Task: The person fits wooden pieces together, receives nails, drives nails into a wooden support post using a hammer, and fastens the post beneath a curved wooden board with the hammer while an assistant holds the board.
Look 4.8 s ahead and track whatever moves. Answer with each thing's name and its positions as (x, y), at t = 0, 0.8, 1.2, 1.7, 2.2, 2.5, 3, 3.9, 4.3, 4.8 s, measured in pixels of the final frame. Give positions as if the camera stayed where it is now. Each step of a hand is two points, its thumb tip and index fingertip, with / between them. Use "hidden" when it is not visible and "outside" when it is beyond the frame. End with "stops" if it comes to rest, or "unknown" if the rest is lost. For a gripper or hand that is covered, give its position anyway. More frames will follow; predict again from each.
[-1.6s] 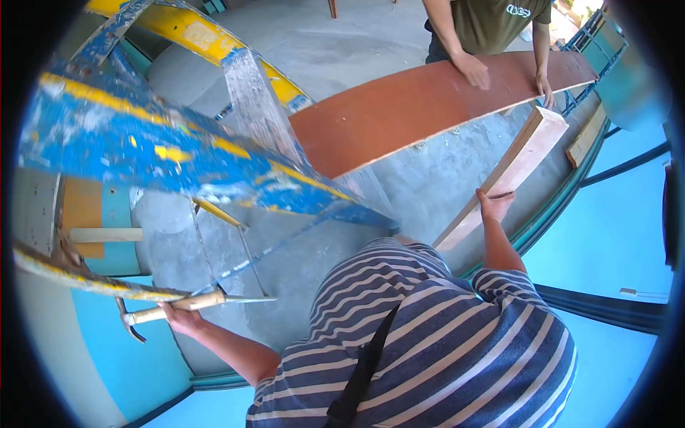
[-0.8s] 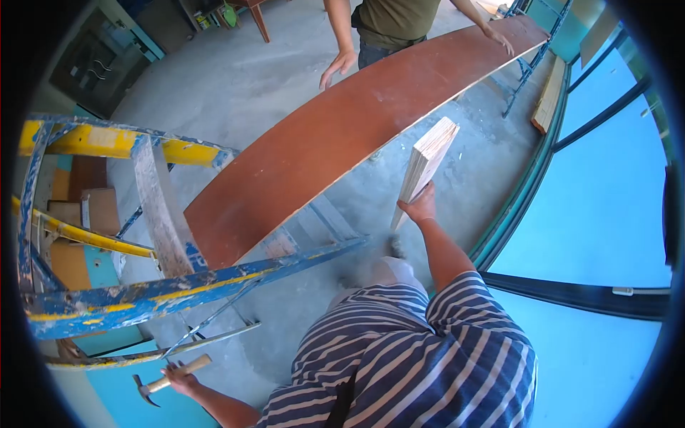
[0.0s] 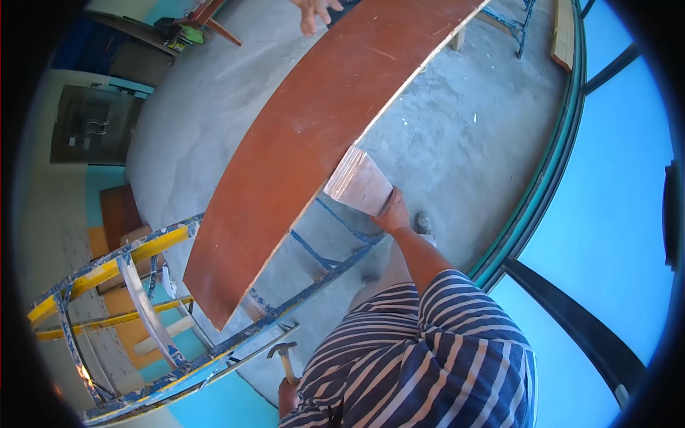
claw hammer with wooden handle: (287, 366) (285, 357) (295, 352) (326, 337) (314, 330) (256, 264) (254, 236) stops
thick plywood support post: (366, 190) (345, 195) (339, 199) (345, 201) (350, 202) (352, 209) (387, 168) (388, 163) (386, 162) (396, 165)
left hand: (301, 380)/(297, 381) (290, 367)/(285, 366) (302, 364)/(297, 364) (332, 352)/(324, 353) (323, 342)/(315, 342) (271, 290)/(256, 288) (347, 227)/(322, 219) (311, 259)/(301, 269) (343, 215)/(326, 222) (374, 171)/(359, 162)
right hand: (372, 213)/(395, 188) (353, 213)/(373, 176) (330, 217)/(351, 165) (329, 206)/(339, 169) (331, 200)/(344, 166) (334, 201)/(341, 171) (378, 172)/(369, 155) (390, 138)/(378, 129) (388, 140)/(372, 122) (388, 148)/(375, 138)

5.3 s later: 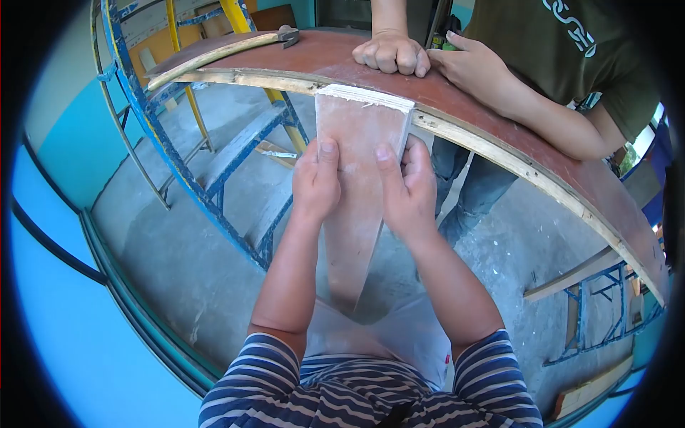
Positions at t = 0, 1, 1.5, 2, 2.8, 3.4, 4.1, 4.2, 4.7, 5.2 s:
thick plywood support post: (355, 193) (357, 188) (360, 181) (368, 173) (361, 185) (366, 188) (405, 204) stops
left hand: (329, 137)/(339, 137) (339, 138)/(340, 134) (337, 138)/(340, 139) (338, 129)/(347, 131) (340, 134)/(342, 130) (379, 120)/(375, 78) (392, 112)/(382, 75) stops
right hand: (378, 148)/(387, 136) (457, 135)/(448, 103) (458, 136)/(447, 103) (461, 126)/(452, 94) (411, 147)/(446, 92) (399, 135)/(433, 93) (505, 178)/(555, 142) (507, 184)/(557, 154) (586, 162)/(588, 168) (611, 182)/(610, 185)

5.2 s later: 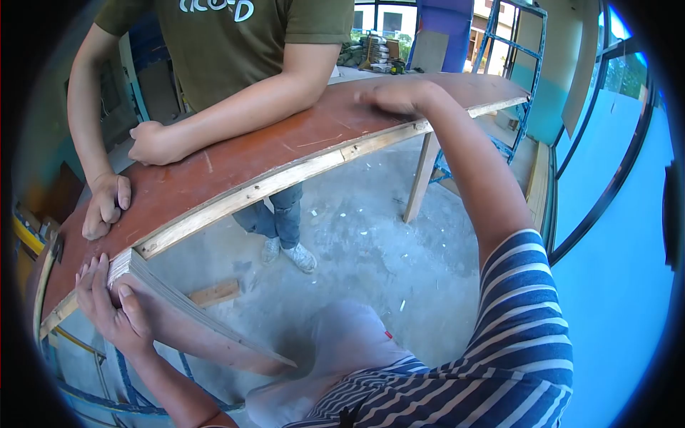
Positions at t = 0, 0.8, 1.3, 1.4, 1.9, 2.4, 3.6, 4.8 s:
thick plywood support post: (193, 326) (187, 318) (193, 321) (191, 323) (175, 328) (178, 336) (215, 315) (206, 316)
left hand: (121, 284)/(100, 256) (121, 284)/(100, 256) (121, 284)/(100, 256) (121, 284)/(100, 257) (126, 284)/(104, 257) (131, 298)/(112, 298) (179, 275)/(160, 263) (185, 277)/(138, 268)
right hand: (355, 100)/(364, 99) (355, 99)/(363, 97) (356, 101)/(371, 91) (356, 101)/(370, 91) (303, 177)/(291, 128) (307, 163)/(278, 134) (294, 195)/(275, 140) (188, 263)/(174, 203)

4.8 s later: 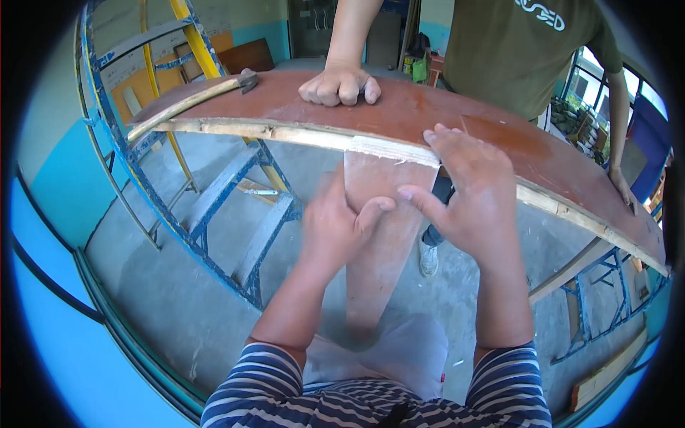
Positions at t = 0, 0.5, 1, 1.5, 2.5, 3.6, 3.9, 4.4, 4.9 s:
thick plywood support post: (381, 241) (426, 247) (429, 248) (426, 246) (425, 240) (430, 240) (428, 239) (412, 259) (385, 260)
left hand: (393, 198)/(346, 155) (430, 162)/(412, 129) (429, 162)/(410, 130) (423, 161)/(412, 132) (421, 156)/(412, 130) (417, 156)/(407, 127) (431, 160)/(417, 133) (398, 146)/(390, 117) (366, 137)/(361, 112)
right hand: (411, 190)/(437, 138) (580, 135)/(581, 136) (585, 178)/(594, 174) (588, 180)/(603, 169) (624, 196)/(624, 183) (504, 313)/(503, 322) (497, 323)/(497, 331) (484, 317)/(485, 325) (509, 314)/(510, 321)

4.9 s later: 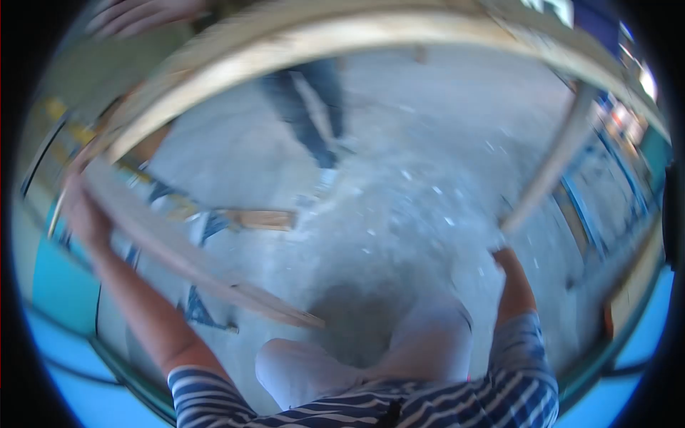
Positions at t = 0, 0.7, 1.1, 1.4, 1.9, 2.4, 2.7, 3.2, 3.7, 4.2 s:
thick plywood support post: (187, 257) (140, 261) (168, 248) (196, 242) (221, 241) (200, 238) (200, 229) (182, 221) (189, 230) (196, 249)
left hand: (75, 178)/(86, 152) (80, 174)/(73, 153) (114, 203)/(133, 194) (128, 182)/(151, 180) (141, 169)/(165, 166) (154, 170)/(171, 160) (158, 170)/(168, 163) (146, 169)/(162, 161) (148, 169)/(167, 163) (141, 122)/(127, 79)
right hand: (487, 251)/(492, 258) (472, 202)/(504, 151) (489, 46)/outside (492, 44)/outside unknown

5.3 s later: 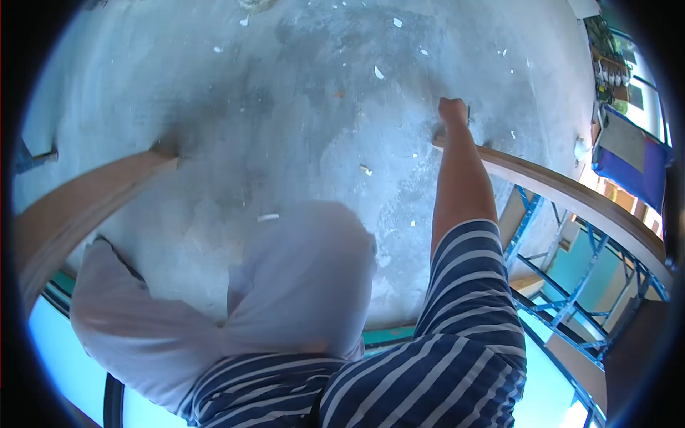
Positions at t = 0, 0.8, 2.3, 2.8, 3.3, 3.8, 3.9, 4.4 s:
right hand: (441, 100)/(445, 105) (452, 116)/(453, 119) unknown

